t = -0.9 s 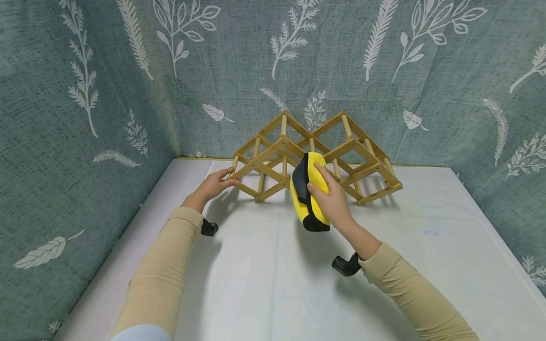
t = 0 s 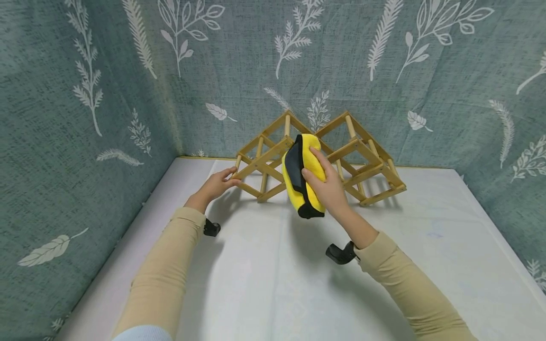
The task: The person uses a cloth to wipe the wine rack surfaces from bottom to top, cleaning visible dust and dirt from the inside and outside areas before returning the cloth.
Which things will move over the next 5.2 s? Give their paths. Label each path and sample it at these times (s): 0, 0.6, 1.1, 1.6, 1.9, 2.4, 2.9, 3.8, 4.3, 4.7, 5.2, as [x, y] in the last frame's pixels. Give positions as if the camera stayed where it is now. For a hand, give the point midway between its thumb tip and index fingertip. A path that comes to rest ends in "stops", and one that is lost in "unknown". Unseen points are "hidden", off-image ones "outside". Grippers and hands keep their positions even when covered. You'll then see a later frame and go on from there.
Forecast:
yellow and black cloth: [304, 175] [328, 222] [307, 214] [300, 210] [305, 216] [310, 219] [293, 213] [284, 203] [272, 193] [268, 191] [286, 204]
right hand: [299, 159] [317, 204] [298, 196] [290, 193] [296, 200] [302, 201] [287, 194] [279, 185] [266, 175] [264, 174] [280, 186]

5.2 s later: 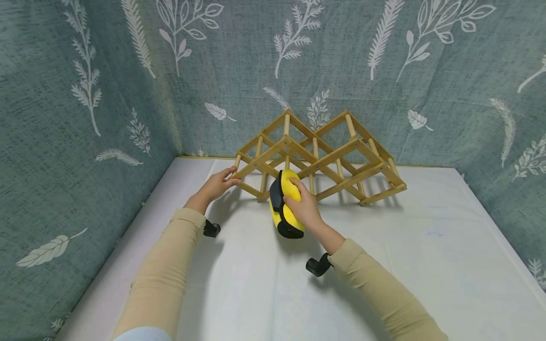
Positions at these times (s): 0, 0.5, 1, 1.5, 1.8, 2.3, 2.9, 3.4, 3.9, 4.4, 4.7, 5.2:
yellow and black cloth: [286, 204] [274, 195] [268, 194] [269, 217] [263, 216] [252, 211] [257, 216] [252, 208] [270, 212] [329, 220] [376, 232] [420, 246]
left hand: [232, 173] [233, 173] [233, 173] [233, 172] [233, 173] [234, 173] [233, 173] [232, 173] [232, 173] [233, 173] [245, 163] [259, 154]
right hand: [279, 186] [269, 177] [263, 177] [261, 199] [256, 200] [246, 193] [252, 197] [249, 191] [265, 194] [323, 200] [371, 210] [419, 223]

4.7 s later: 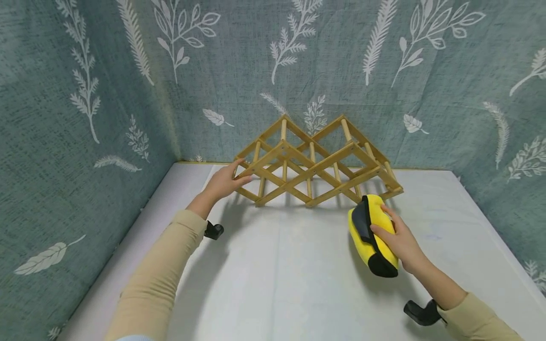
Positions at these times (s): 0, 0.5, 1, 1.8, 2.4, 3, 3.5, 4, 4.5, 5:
yellow and black cloth: [373, 235] [416, 248] [437, 246] [431, 247] [432, 247] [429, 247] [424, 247] [423, 249] [420, 250] [418, 252]
wooden lattice wine rack: [315, 166] [314, 166] [313, 173] [314, 190] [316, 207] [338, 218] [339, 220] [338, 221] [327, 201] [313, 180]
left hand: [243, 168] [257, 159] [253, 160] unknown
right hand: [368, 213] [415, 226] [437, 225] [428, 224] [431, 224] [428, 225] [422, 226] [422, 227] [418, 228] [413, 230]

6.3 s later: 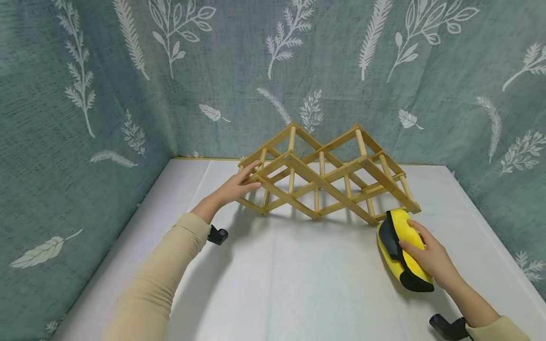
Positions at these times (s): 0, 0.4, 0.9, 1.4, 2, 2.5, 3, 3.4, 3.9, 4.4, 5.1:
yellow and black cloth: [404, 250] [427, 231] [424, 221] [414, 214] [392, 191] [374, 171] [437, 188] [411, 210] [392, 193] [371, 176] [386, 226]
left hand: [254, 174] [234, 188] stops
right hand: [399, 226] [434, 215] [427, 206] [414, 197] [393, 175] [378, 153] [440, 172] [416, 192] [396, 178] [375, 159] [383, 204]

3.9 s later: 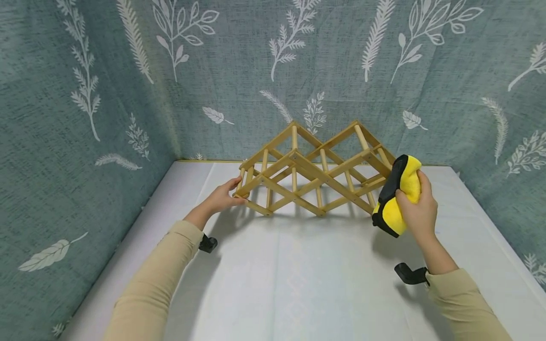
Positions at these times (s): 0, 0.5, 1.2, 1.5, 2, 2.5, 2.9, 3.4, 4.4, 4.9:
yellow and black cloth: [397, 195] [376, 177] [391, 228] [388, 241] [367, 229] [349, 224] [319, 204] [297, 186] [363, 231] [331, 207]
right hand: [401, 179] [379, 161] [388, 205] [383, 219] [366, 210] [347, 202] [316, 183] [294, 168] [361, 211] [326, 188]

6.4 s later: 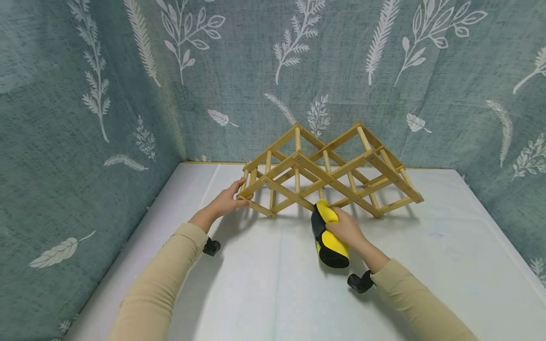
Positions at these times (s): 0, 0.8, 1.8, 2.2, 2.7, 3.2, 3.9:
yellow and black cloth: [329, 234] [311, 228] [283, 213] [275, 210] [337, 242] [312, 229] [291, 220]
right hand: [321, 216] [305, 208] [278, 193] [272, 191] [326, 224] [306, 212] [286, 200]

